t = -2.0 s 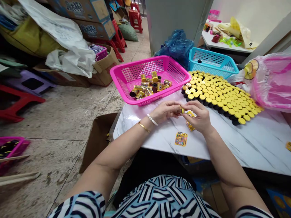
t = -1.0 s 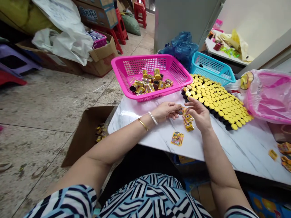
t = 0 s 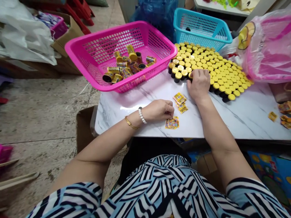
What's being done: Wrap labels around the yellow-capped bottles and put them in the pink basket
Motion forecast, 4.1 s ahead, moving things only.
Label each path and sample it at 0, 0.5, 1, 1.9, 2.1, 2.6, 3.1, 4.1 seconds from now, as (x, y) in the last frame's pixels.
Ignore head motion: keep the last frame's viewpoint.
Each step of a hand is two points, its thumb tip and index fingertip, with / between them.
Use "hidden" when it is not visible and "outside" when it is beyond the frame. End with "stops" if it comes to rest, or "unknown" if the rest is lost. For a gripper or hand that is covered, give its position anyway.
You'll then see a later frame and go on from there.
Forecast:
yellow-capped black bottle: (191, 76) (195, 83) (192, 85) (192, 85) (192, 85) (192, 85) (186, 83) (175, 90)
yellow printed label sleeve: (172, 122) (175, 103) (170, 108) (172, 95) (172, 95) (170, 92) (170, 94) (171, 90)
left hand: (171, 117)/(171, 119) (174, 103)/(171, 100) (170, 104)/(172, 100) (170, 91)/(169, 93) (172, 93)/(170, 94) (170, 93)/(166, 94) (169, 92)/(171, 93) unknown
right hand: (190, 78)/(191, 75) (194, 84)/(194, 81) (170, 102)/(174, 105) (176, 90)/(175, 98) (176, 90)/(174, 97) (174, 91)/(175, 98) (187, 85)/(187, 80) (176, 97)/(179, 86)

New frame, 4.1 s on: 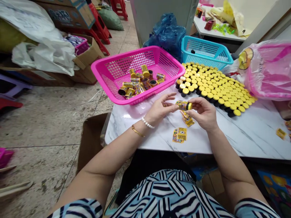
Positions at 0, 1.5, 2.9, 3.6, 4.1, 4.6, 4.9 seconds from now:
yellow-capped black bottle: (185, 106) hidden (124, 75) stops
yellow printed label sleeve: (181, 106) hidden (124, 76) stops
yellow printed label sleeve: (182, 133) (182, 133) (180, 110) (182, 108) (182, 106) (181, 106) (175, 104)
right hand: (185, 112)/(188, 102) (199, 100)/(199, 99) (186, 110)/(182, 107) (185, 106)/(184, 113) (183, 107)/(183, 111) (182, 108)/(181, 112) (190, 103)/(192, 98)

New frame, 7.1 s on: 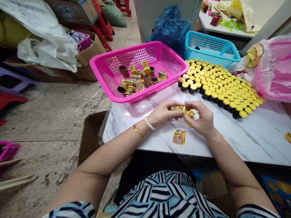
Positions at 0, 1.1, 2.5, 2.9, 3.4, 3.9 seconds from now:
yellow-capped black bottle: (179, 110) (179, 112) (147, 85) stops
yellow-capped black bottle: hidden hidden (192, 89) (202, 108) stops
yellow printed label sleeve: (179, 137) (179, 137) (182, 136) (179, 136) (180, 115) (186, 112)
left hand: (184, 111)/(185, 106) (183, 110)/(181, 110) (183, 137)/(182, 136) (180, 134)/(180, 135) (183, 112)/(176, 116) (179, 109)/(176, 108)
right hand: (185, 114)/(184, 104) (184, 111)/(183, 103) (191, 91)/(189, 87) (201, 108)/(202, 105) (189, 115)/(186, 104) (185, 110)/(187, 115)

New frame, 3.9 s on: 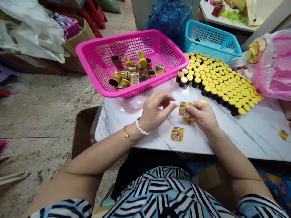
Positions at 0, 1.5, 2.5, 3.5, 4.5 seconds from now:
yellow-capped black bottle: (203, 102) (203, 102) (189, 101) (176, 107) (179, 111)
yellow printed label sleeve: (185, 109) (181, 107) (176, 102) (173, 107) (178, 110)
left hand: (177, 105)/(174, 104) (182, 109)/(179, 108) (175, 102)/(174, 101) (184, 114)/(180, 107) (181, 107)/(180, 110)
right hand: (184, 106)/(186, 111) (181, 110)/(180, 113) (192, 107)/(191, 97) (185, 112)/(185, 101) (183, 115)/(183, 108)

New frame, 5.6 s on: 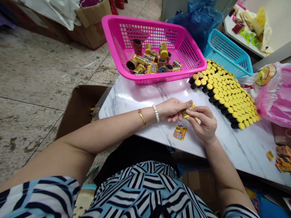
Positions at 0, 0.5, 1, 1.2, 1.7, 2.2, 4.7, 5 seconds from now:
yellow-capped black bottle: (186, 113) (187, 110) (186, 113) (189, 113) (188, 106) (189, 106) hidden hidden
yellow printed label sleeve: (186, 111) (186, 109) (186, 112) (188, 112) (187, 106) (188, 105) hidden hidden
left hand: (196, 100)/(186, 114) (192, 97)/(186, 111) (198, 103)/(186, 113) (198, 102)/(187, 113) (195, 99)/(187, 108) (194, 112)/(193, 107) (200, 117)/(204, 111) (235, 144)/(232, 134)
right hand: (188, 118)/(188, 112) (189, 115)/(195, 103) (189, 118)/(190, 117) (189, 117)/(191, 113) (187, 116)/(196, 103) (190, 112)/(192, 108) (269, 112)/(265, 110) (261, 110)/(257, 109)

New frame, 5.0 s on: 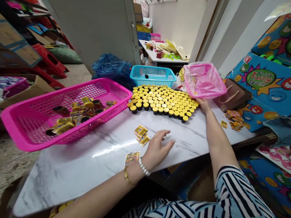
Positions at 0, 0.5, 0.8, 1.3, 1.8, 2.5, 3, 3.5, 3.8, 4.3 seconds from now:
bunch of yellow-capped black bottles: (189, 111) (189, 112) (189, 116) (188, 121) (186, 122) (175, 127) (176, 128) (174, 129) (174, 130) (168, 136)
left hand: (175, 141)/(173, 133) (190, 126)/(179, 116) (191, 126)/(180, 115) (194, 130)/(185, 115) (193, 133)/(186, 119) (175, 138)/(169, 122) (176, 139)/(166, 123) (170, 132)/(169, 129) (170, 136)/(165, 127) (127, 162)/(129, 159)
right hand: (195, 98)/(194, 98) (193, 99)/(192, 101) (191, 104)/(190, 105) (187, 107)/(187, 105) (187, 111)/(186, 109) (186, 118)/(188, 114) (193, 127)/(195, 123) (173, 138)/(185, 125) (171, 138)/(184, 125) (153, 164)/(150, 159)

